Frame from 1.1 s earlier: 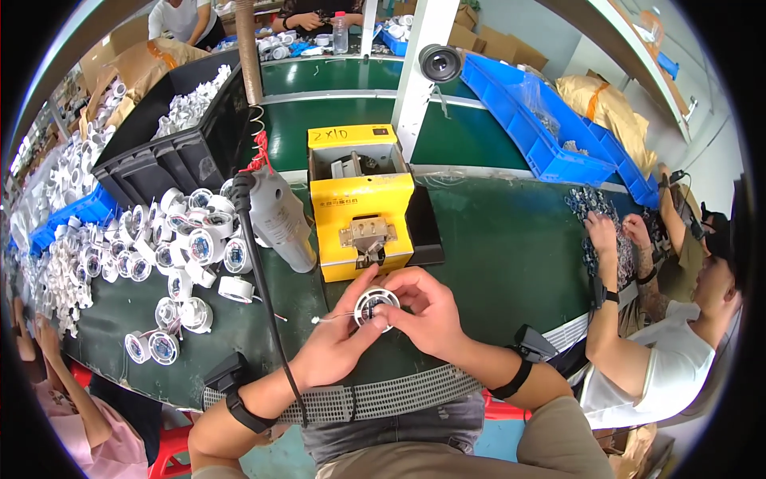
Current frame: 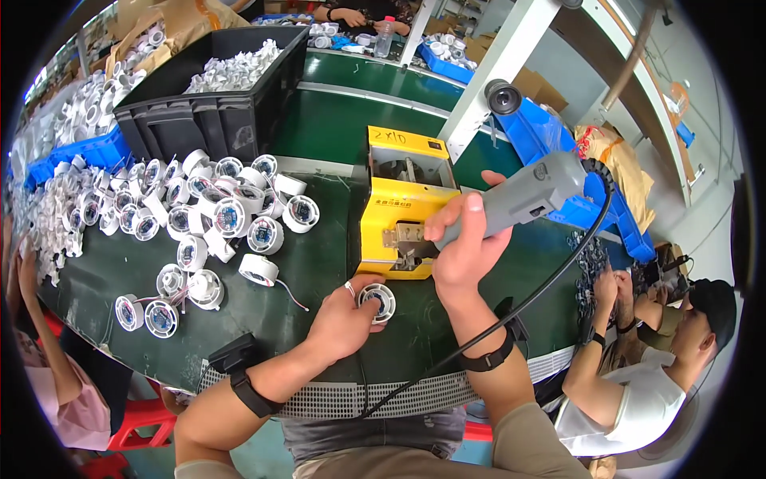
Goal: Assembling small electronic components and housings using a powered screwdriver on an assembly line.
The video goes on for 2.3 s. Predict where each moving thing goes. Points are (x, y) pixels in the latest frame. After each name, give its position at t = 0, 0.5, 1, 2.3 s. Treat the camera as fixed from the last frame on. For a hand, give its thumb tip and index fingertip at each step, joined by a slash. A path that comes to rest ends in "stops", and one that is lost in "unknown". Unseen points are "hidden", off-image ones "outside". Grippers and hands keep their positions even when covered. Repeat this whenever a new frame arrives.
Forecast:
grey electric screwdriver: (515, 201) (508, 208) (489, 250) (428, 241)
left hand: (377, 305)/(380, 286) (374, 303)/(377, 288) (375, 299)/(378, 287) (291, 235)/(277, 187)
right hand: (473, 195)/(481, 173) (464, 208)/(470, 190) (440, 260)/(446, 227) (404, 267)/(420, 237)

